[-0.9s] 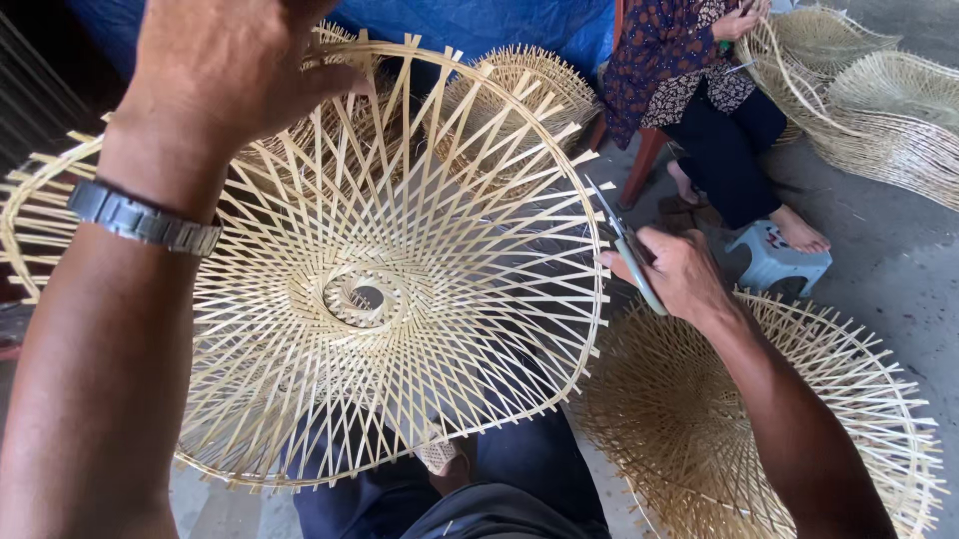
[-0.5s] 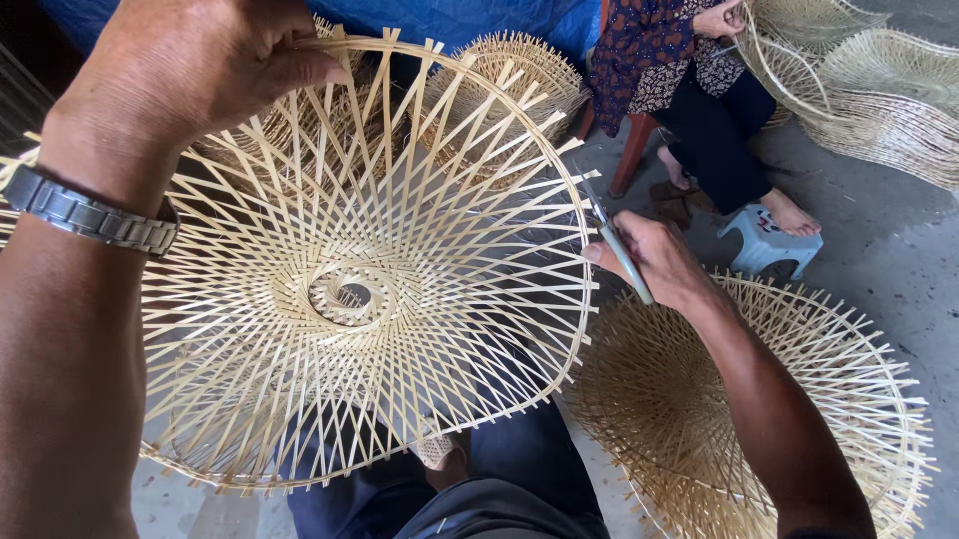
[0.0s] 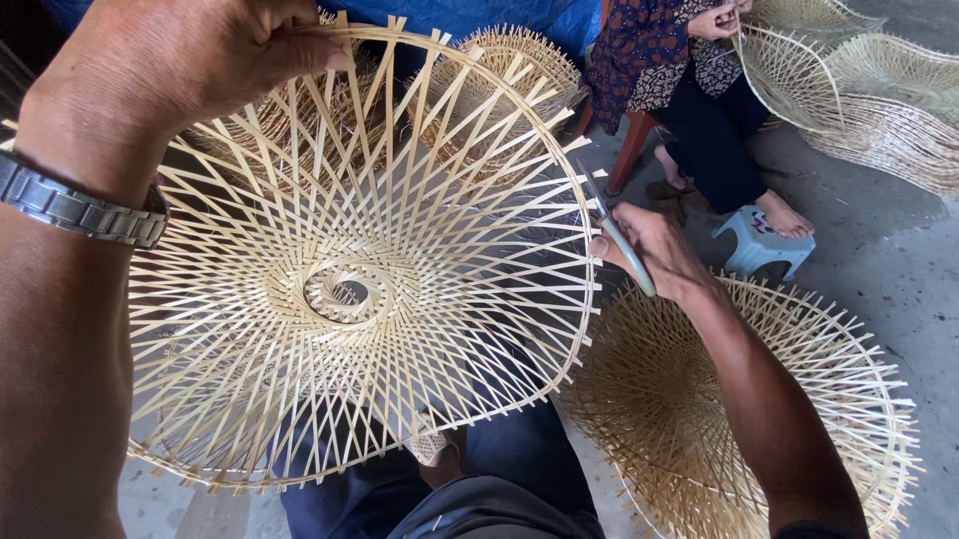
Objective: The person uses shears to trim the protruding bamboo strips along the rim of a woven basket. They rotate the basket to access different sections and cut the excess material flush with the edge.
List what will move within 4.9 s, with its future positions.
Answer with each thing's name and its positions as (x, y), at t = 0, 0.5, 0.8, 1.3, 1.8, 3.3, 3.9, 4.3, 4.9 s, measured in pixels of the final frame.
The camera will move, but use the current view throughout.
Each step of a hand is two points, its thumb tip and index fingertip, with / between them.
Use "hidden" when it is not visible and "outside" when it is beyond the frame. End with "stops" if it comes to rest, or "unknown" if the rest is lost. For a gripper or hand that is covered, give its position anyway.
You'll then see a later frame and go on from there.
shears with gray-green handles: (613, 229) (610, 232) (612, 232) (621, 228) (616, 235) (619, 231) (623, 233) (611, 206) (609, 197)
left hand: (335, 59)/(319, 41) (333, 60)/(323, 33) (342, 59)/(326, 42) (356, 67)/(357, 47) (337, 64)/(330, 40) (338, 62)/(333, 41) (341, 70)/(327, 51) stops
right hand: (587, 246)/(607, 242) (586, 248)/(616, 248) (591, 253)/(621, 247) (595, 243)/(624, 243) (589, 250)/(621, 241) (592, 250)/(621, 239) (601, 257)/(621, 243) (584, 227)/(616, 216) (585, 222)/(617, 212)

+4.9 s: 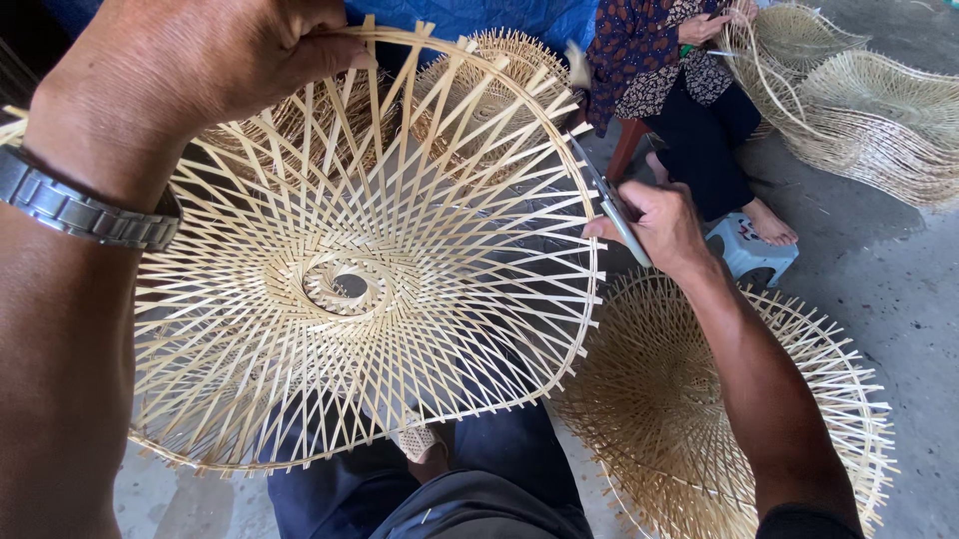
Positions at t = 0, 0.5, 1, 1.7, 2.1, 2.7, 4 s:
shears with gray-green handles: (608, 202) (606, 193) (602, 174) (601, 172) (611, 169) (598, 154) (592, 152)
left hand: (358, 63)/(344, 44) (363, 64)/(349, 44) (356, 63)/(346, 44) (356, 61)/(342, 44) (360, 62)/(340, 46) (364, 64)/(346, 44) (344, 64)/(322, 46)
right hand: (585, 227)/(615, 218) (578, 212)/(614, 204) (575, 206)/(617, 175) (579, 203)/(620, 181) (582, 203)/(624, 176) (566, 188)/(612, 162) (570, 185)/(612, 166)

